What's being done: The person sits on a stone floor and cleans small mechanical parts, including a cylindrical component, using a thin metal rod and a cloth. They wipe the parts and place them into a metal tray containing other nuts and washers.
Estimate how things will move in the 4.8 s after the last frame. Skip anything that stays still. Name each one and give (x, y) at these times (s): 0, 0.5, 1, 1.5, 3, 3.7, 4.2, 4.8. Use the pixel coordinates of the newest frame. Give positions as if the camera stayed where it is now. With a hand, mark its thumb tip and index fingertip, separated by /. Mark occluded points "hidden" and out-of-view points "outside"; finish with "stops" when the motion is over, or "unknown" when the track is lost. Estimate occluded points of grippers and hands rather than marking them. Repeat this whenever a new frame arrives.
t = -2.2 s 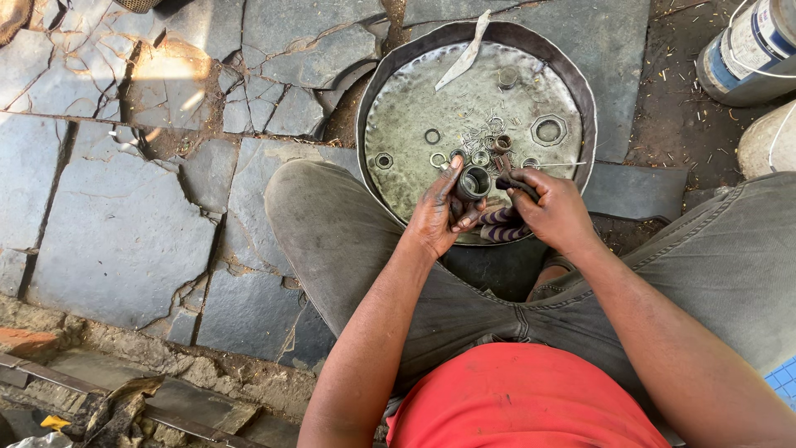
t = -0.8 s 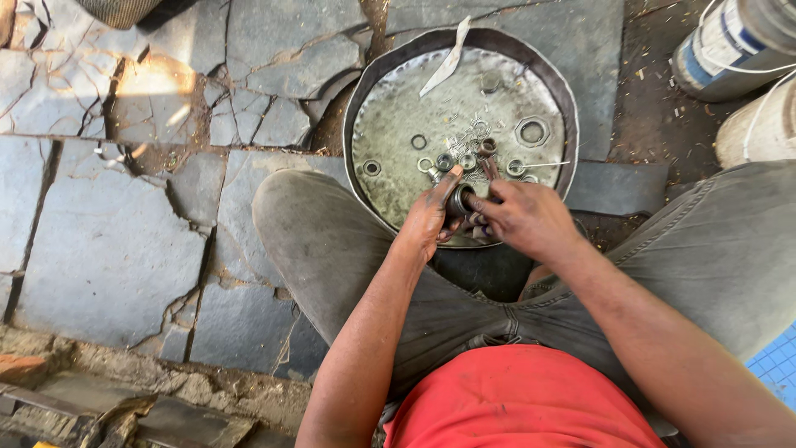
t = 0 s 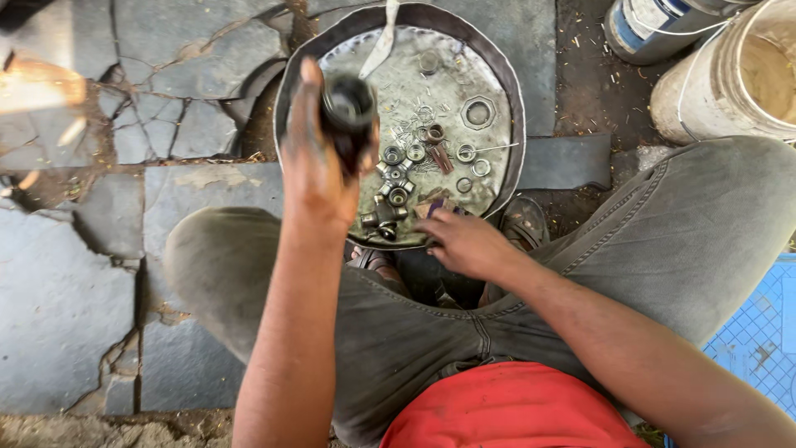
cylindrical metal component: (347, 109) (350, 107) (407, 138) (389, 144) (286, 125) (311, 144) (321, 173) (470, 198)
purple and beige striped cloth: (440, 209) (413, 207) (458, 231) (458, 231) (458, 231) (450, 227) (454, 209) (507, 178)
thin metal rod: (493, 148) (493, 148) (493, 148) (493, 148) (466, 192) (440, 222) (440, 182) (469, 105)
left hand: (301, 75)/(354, 95) (316, 82)/(359, 104) (385, 123)/(407, 133) (364, 131)/(387, 138) (246, 109)/(295, 110) (281, 120)/(311, 129) (300, 141)/(314, 150) (479, 186)/(490, 177)
right hand: (433, 253)/(418, 226) (409, 249)/(399, 206) (385, 242)/(386, 229) (392, 236)/(399, 226) (472, 203)/(471, 207) (442, 235)/(447, 238) (448, 194)/(447, 202) (497, 142)/(484, 152)

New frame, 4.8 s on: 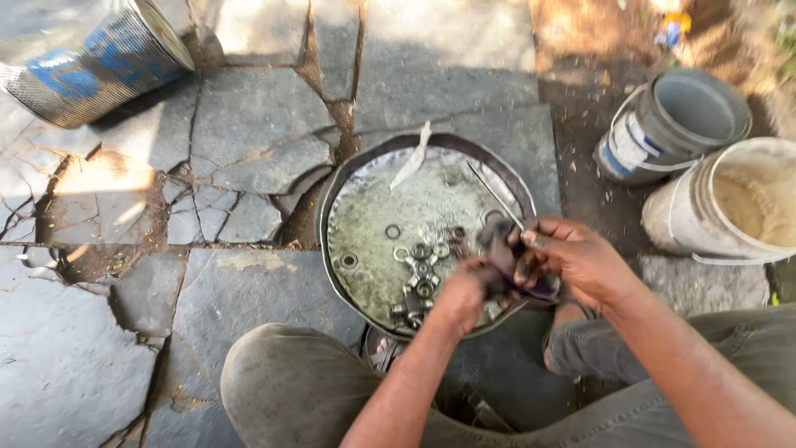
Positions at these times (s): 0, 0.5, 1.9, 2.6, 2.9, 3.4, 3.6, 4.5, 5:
cylindrical metal component: (490, 281) (467, 271) (393, 225) (451, 261) (451, 263) (429, 267) (418, 251) (420, 252) (487, 206)
purple and beige striped cloth: (516, 261) (492, 247) (417, 203) (466, 226) (472, 242) (453, 227) (448, 226) (446, 216) (507, 176)
thin metal rod: (498, 198) (468, 217) (388, 200) (436, 224) (445, 227) (481, 239) (498, 238) (555, 216) hidden
left hand: (500, 271)/(509, 262) (477, 245)/(467, 208) (378, 192)/(383, 187) (459, 226)/(457, 214) (467, 237)/(446, 196) (442, 226)/(427, 197) (426, 219)/(417, 205) (405, 219)/(404, 216) (475, 185)/(479, 180)
right hand: (530, 237)/(515, 244) (514, 242)/(501, 234) (480, 266)/(465, 249) (499, 249)/(490, 232) (497, 262)/(490, 246) (521, 267)/(510, 250) (556, 262)/(541, 245) (582, 173)/(560, 181) (431, 180)/(434, 172)

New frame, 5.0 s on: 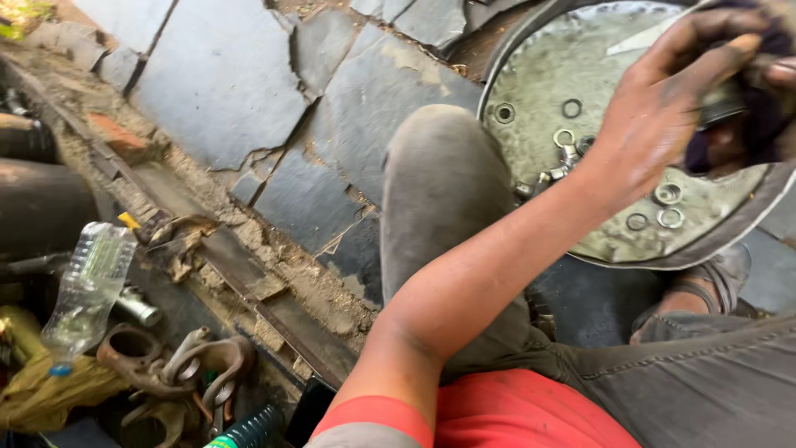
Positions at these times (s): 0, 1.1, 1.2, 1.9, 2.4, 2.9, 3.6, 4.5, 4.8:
cylindrical metal component: (721, 105) (606, 93) (609, 112) (654, 79) (633, 110) (616, 116) (605, 123) (621, 150) (620, 138)
purple and beige striped cloth: (752, 100) (625, 31) (624, 44) (603, 94) (587, 182) (594, 172) (576, 184) (597, 185) (596, 174)
thin metal rod: hidden hidden hidden hidden hidden outside (703, 160) (788, 70) (784, 88)
left hand: (729, 68)/(735, 66) (592, 45)/(609, 41) (596, 66)/(607, 58) (573, 85)/(569, 100) (609, 85)/(627, 98) (601, 89)/(629, 107) (590, 103)/(616, 115) (612, 124)/(614, 111) (614, 106)/(634, 127)
right hand: (661, 53)/(667, 48) (620, 131)/(643, 69) (602, 131)/(632, 64) (650, 120)/(666, 50) (634, 140)/(645, 74) outside (627, 168)/(614, 165) (700, 104)/(672, 106) (687, 114)/(663, 116)

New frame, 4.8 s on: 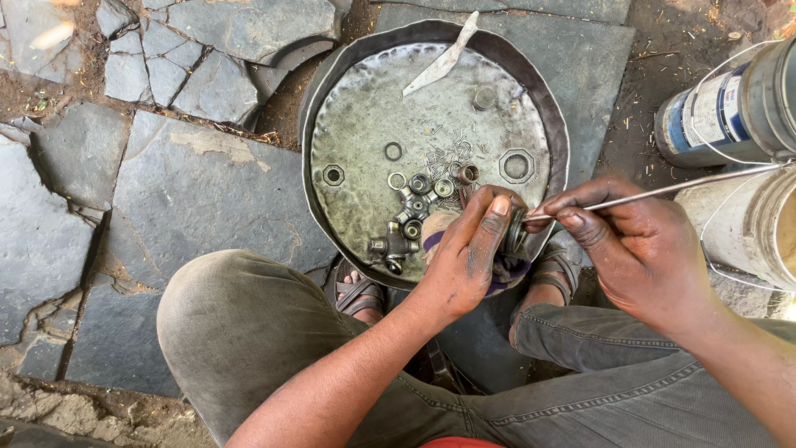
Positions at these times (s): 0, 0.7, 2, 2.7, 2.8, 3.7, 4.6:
purple and beige striped cloth: (500, 274) (500, 276) (494, 282) (488, 294) (489, 294) (486, 295) (485, 299)
thin metal rod: (649, 193) (627, 203) (614, 224) (643, 181) (643, 182) (631, 189) (617, 214)
left hand: (501, 207)/(520, 210) (498, 212)/(504, 191) (495, 205)/(501, 196) (515, 204)/(518, 225) (516, 204)/(512, 229) (503, 195)/(515, 212) (502, 196)/(514, 208)
right hand: (571, 215)/(549, 214) (560, 216)/(548, 214) (545, 230)/(533, 222) (568, 204)/(554, 199) (569, 204)/(553, 199) (562, 206)/(549, 200) (552, 216)/(538, 207)

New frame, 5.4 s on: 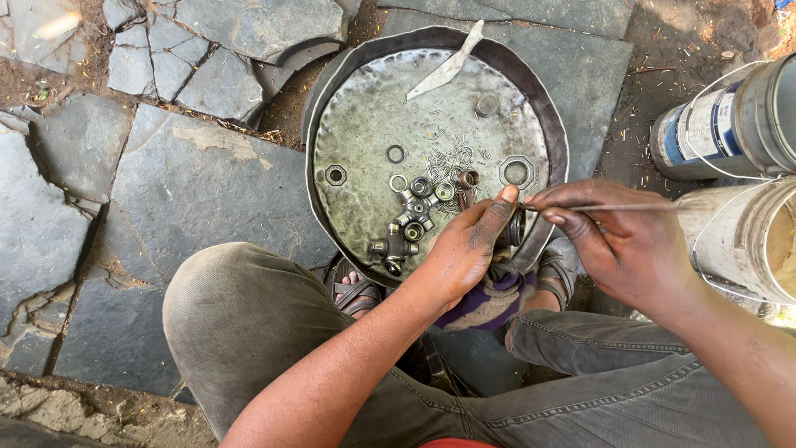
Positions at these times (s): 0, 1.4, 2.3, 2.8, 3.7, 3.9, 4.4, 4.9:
cylindrical metal component: (512, 225) (514, 228) (506, 203) (519, 208) (515, 220) stops
purple and beige striped cloth: (490, 299) (488, 288) (494, 283) (492, 283) (488, 295) stops
thin metal rod: (616, 208) (628, 171) (686, 226) (671, 163) (640, 187) (639, 193) (621, 222) (633, 196)
left hand: (506, 195)/(504, 206) (512, 198)/(508, 204) (494, 180)/(485, 185) (512, 190)/(524, 197) (513, 190)/(521, 213) (512, 191)/(509, 209) stops
right hand: (556, 217)/(545, 203) (563, 199)/(552, 196) (599, 228)/(578, 220) (593, 190)/(572, 186) (567, 203)/(553, 199) (570, 209)/(556, 201) (553, 227)/(545, 214) (564, 210)/(552, 202)

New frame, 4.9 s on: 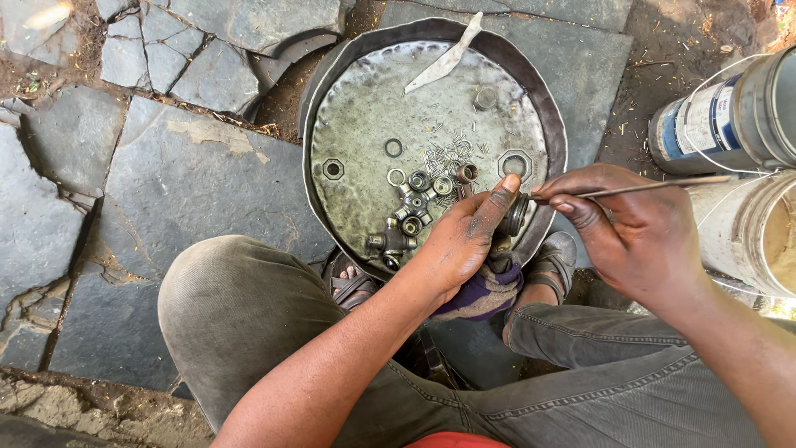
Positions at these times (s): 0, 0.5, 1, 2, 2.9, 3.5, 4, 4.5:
cylindrical metal component: (512, 214) (511, 215) (488, 196) (525, 222) (516, 229) stops
purple and beige striped cloth: (483, 290) (486, 282) (493, 273) (492, 276) (483, 280) (479, 286) stops
thin metal rod: (632, 189) (660, 150) (611, 234) (608, 236) (641, 177) (636, 179) (632, 193) (633, 205)
left hand: (507, 185)/(509, 204) (504, 190)/(506, 192) (466, 165)/(479, 176) (525, 194)/(531, 212) (519, 196)/(494, 234) (514, 190)/(496, 231) (513, 190)/(496, 232) (513, 190)/(501, 227)
right hand: (562, 205)/(550, 197) (587, 176)/(576, 172) (544, 249)/(531, 236) (546, 213)/(543, 195) (577, 202)/(555, 200) (564, 202)/(553, 198) (562, 211)/(548, 206) (556, 214)/(544, 208)

